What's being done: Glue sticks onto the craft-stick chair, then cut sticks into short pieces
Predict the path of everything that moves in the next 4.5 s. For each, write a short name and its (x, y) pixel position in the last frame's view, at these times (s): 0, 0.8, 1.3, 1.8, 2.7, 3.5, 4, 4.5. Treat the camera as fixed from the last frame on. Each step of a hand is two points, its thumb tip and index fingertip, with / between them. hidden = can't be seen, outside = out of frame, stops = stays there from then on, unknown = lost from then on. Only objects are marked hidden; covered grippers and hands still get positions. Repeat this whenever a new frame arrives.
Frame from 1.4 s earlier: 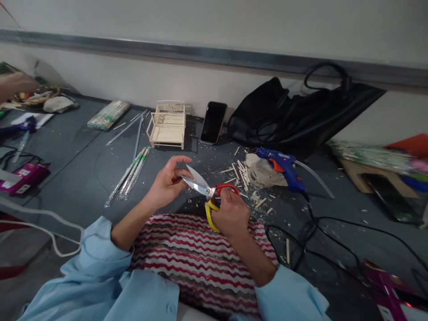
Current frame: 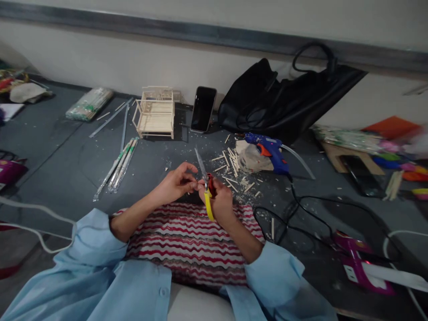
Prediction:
scissors with red and yellow handles: (207, 185) (216, 182) (203, 181) stops
short wooden stick piece: (197, 184) (198, 180) (185, 179) (186, 179) (186, 175) stops
left hand: (199, 184)/(196, 174) (198, 180)/(197, 181) (190, 174)/(186, 172) (189, 175)/(186, 174) (189, 171)/(187, 171) stops
right hand: (199, 186)/(201, 184) (207, 183)/(206, 182) (209, 189)/(209, 182) (206, 189)/(209, 181) (206, 185)/(208, 183) (204, 189)/(209, 181) stops

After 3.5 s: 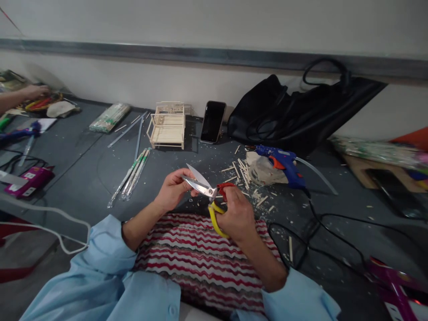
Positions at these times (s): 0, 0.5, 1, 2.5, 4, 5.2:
short wooden stick piece: (192, 185) (193, 185) (193, 186) (194, 173) (190, 179) (187, 175)
left hand: (196, 182)/(193, 181) (197, 183)/(195, 182) (196, 183)/(195, 181) (193, 174)/(192, 173) (193, 178)/(192, 174) (190, 172)/(191, 172)

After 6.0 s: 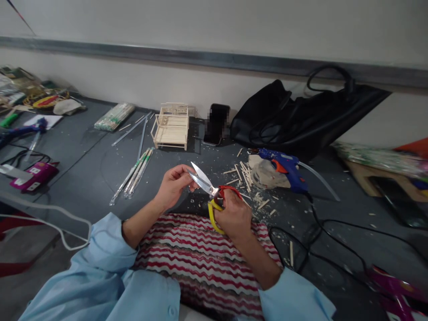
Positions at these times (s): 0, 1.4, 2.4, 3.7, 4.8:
short wooden stick piece: (191, 176) (177, 176) hidden hidden hidden
short wooden stick piece: hidden hidden (192, 185) (194, 177) (198, 176)
left hand: (194, 174)/(194, 175) (173, 176)/(177, 177) (188, 185)/(192, 188) (196, 177)/(189, 161) (197, 176)/(188, 161)

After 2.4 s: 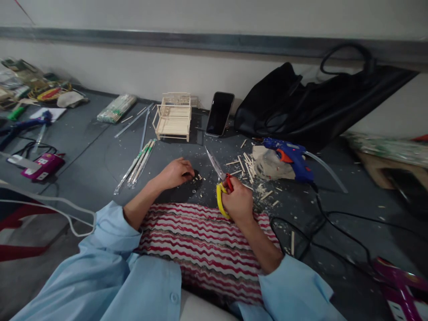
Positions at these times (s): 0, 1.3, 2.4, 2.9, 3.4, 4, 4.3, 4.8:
short wooden stick piece: (195, 176) (196, 167) (200, 166) (196, 168) stops
left hand: (191, 176)/(195, 179) (198, 167)/(191, 151) (199, 166)/(190, 151) (199, 168)/(191, 153) (200, 169)/(191, 154) (199, 166)/(192, 153) stops

